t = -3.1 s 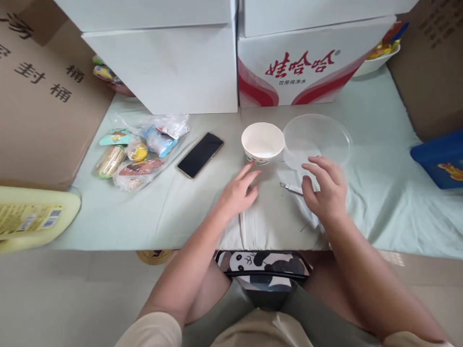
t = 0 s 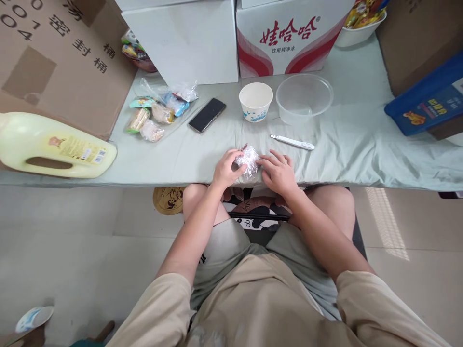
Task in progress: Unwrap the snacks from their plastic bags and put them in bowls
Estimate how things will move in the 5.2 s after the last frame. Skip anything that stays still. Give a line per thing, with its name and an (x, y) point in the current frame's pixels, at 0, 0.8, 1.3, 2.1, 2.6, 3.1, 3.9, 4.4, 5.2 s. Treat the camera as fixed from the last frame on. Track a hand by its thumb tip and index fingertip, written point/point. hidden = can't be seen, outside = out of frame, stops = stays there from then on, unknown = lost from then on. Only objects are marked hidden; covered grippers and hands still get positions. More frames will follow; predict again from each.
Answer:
white utility knife: (293, 143) (273, 162) (258, 164) (305, 144) (309, 140) stops
small brown snack packet: (246, 163) (243, 164) (244, 164) (243, 163) (246, 166) (251, 156) (257, 153) (257, 158) (287, 142)
clear plastic wrap: (247, 163) (244, 164) (245, 164) (244, 163) (244, 164) (246, 156) (242, 156) (242, 168) (256, 158)
left hand: (245, 165)/(243, 156) (243, 167)/(240, 155) (245, 168)/(242, 155) (246, 169)/(240, 154) (231, 152)/(232, 157) (220, 152)/(219, 154) (221, 155)/(221, 158) (225, 152)/(217, 147) (240, 143)/(240, 148)
right hand: (264, 169)/(255, 163) (279, 163)/(273, 162) (264, 165)/(263, 167) (310, 149)/(309, 145) (259, 172)/(254, 155) (285, 156)/(278, 154) (270, 163)/(267, 164) (274, 165)/(272, 157) (283, 149)/(279, 139)

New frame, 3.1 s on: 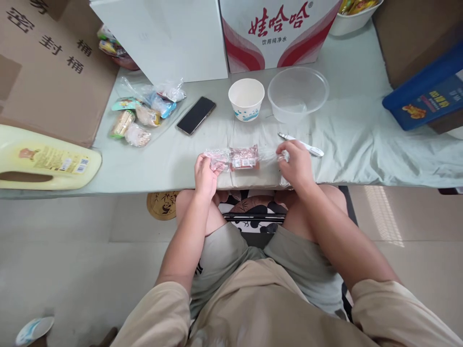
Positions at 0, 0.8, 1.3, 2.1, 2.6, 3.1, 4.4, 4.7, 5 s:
small brown snack packet: (245, 158) (251, 155) (251, 159) (282, 143) (289, 103) stops
clear plastic wrap: (239, 159) (234, 159) (235, 171) (250, 160) (247, 160) (243, 159) (238, 166) (238, 160) (238, 160)
left hand: (212, 155)/(211, 157) (212, 160)/(212, 162) (216, 156)/(207, 150) (232, 146)/(232, 151) (233, 146)/(233, 153) (218, 151)/(211, 140) (199, 148)/(200, 155) (198, 137)/(198, 148) (196, 141)/(203, 143)
right hand: (280, 158)/(273, 156) (265, 166)/(262, 166) (269, 167)/(267, 157) (277, 151)/(273, 139) (268, 142)/(263, 129) (257, 174)/(257, 150) (272, 155)/(274, 152) (274, 147)/(278, 135) (270, 150)/(279, 134)

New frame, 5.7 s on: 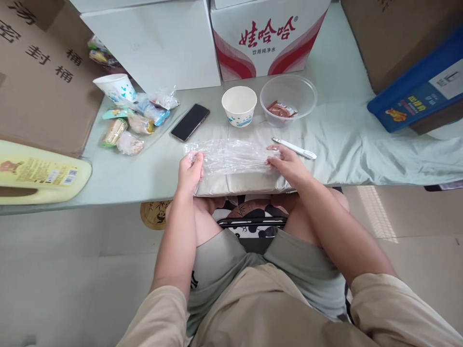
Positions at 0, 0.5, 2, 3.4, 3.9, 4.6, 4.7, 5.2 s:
clear plastic wrap: (233, 158) (235, 163) (246, 173) (244, 172) (241, 169) (248, 172) (246, 171) (254, 149)
left hand: (204, 150)/(204, 158) (203, 153)/(203, 157) (237, 164)/(236, 162) (233, 167)/(222, 149) (236, 167)/(235, 162) (226, 169)/(230, 170) (230, 169)/(232, 168) (227, 160)/(219, 160)
right hand: (265, 158)/(266, 149) (272, 154)/(270, 147) (254, 157)/(256, 155) (252, 167)/(254, 154) (248, 166)/(254, 166) (265, 149)/(264, 162) (257, 159)/(262, 156) (262, 154)/(267, 155)

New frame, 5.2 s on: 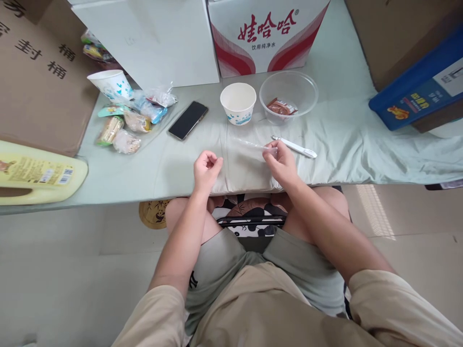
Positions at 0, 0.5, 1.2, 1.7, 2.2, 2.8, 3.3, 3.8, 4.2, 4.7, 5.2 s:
clear plastic wrap: (253, 148) (245, 157) (240, 169) (233, 79) (237, 93) (240, 106) stops
red and white snack packet: (163, 97) (163, 97) (163, 97) (163, 97) (163, 97) (163, 97) (168, 99) (177, 73) (257, 151) (247, 149) (220, 135)
clear plastic wrap: (163, 95) (163, 95) (163, 95) (163, 95) (163, 95) (163, 95) (168, 97) (176, 69) (258, 151) (247, 149) (220, 135)
left hand: (226, 159)/(218, 160) (242, 162)/(242, 167) (241, 166)/(232, 166) (231, 90)/(229, 86) unknown
right hand: (261, 153)/(266, 154) (245, 164)/(248, 161) (244, 172)/(244, 158) (249, 158)/(244, 158) (252, 156)/(243, 157) (248, 162)/(242, 164) (245, 164)/(240, 167) (246, 162)/(241, 162) (259, 144)/(249, 141) (249, 147)/(249, 139) (289, 150)/(290, 145)

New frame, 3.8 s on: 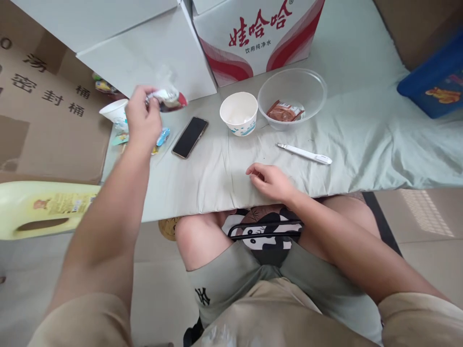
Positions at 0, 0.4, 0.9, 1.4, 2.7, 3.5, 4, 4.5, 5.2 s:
white utility knife: (305, 153) (305, 153) (305, 153) (298, 152) (284, 151) (294, 156) stops
red and white snack packet: (169, 98) (259, 170) (249, 166) (220, 152) (245, 163) (244, 170) (247, 162) (248, 164) (248, 172)
clear plastic wrap: (167, 94) (259, 170) (248, 166) (220, 152) (244, 164) (242, 167) (241, 162) (238, 165) (233, 182)
left hand: (160, 103)/(161, 96) (246, 167)/(248, 167) (247, 176)/(240, 152) (229, 164)/(209, 142) (244, 176)/(236, 154) (229, 165)/(227, 163) (211, 166)/(208, 156) (217, 164)/(217, 164) (216, 173)/(211, 162)
right hand: (250, 177)/(246, 177) (260, 161)/(250, 156) (251, 163)/(252, 152) (299, 157)/(299, 151) (286, 157)/(284, 152) (262, 175)/(255, 156) (289, 155)/(285, 151) (275, 166)/(271, 167) (268, 173)/(262, 164)

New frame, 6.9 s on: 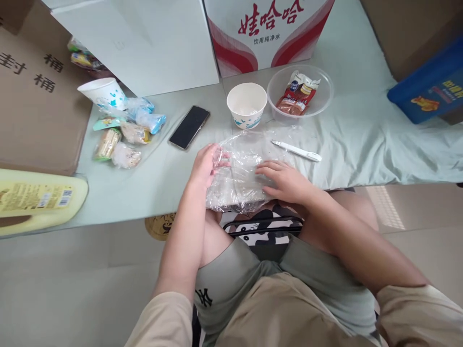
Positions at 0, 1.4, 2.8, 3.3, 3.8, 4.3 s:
clear plastic wrap: (242, 172) (252, 155) (243, 151) (242, 162) (246, 165) (246, 177)
left hand: (218, 141)/(218, 149) (231, 169)/(230, 170) (204, 143)/(201, 153) (208, 148)/(203, 155) (209, 157)/(206, 162) (209, 183)/(213, 191)
right hand: (263, 187)/(253, 176) (275, 185)/(284, 184) (281, 147)/(287, 139) (282, 150)/(279, 142) (282, 151)/(280, 141) (287, 148)/(281, 147)

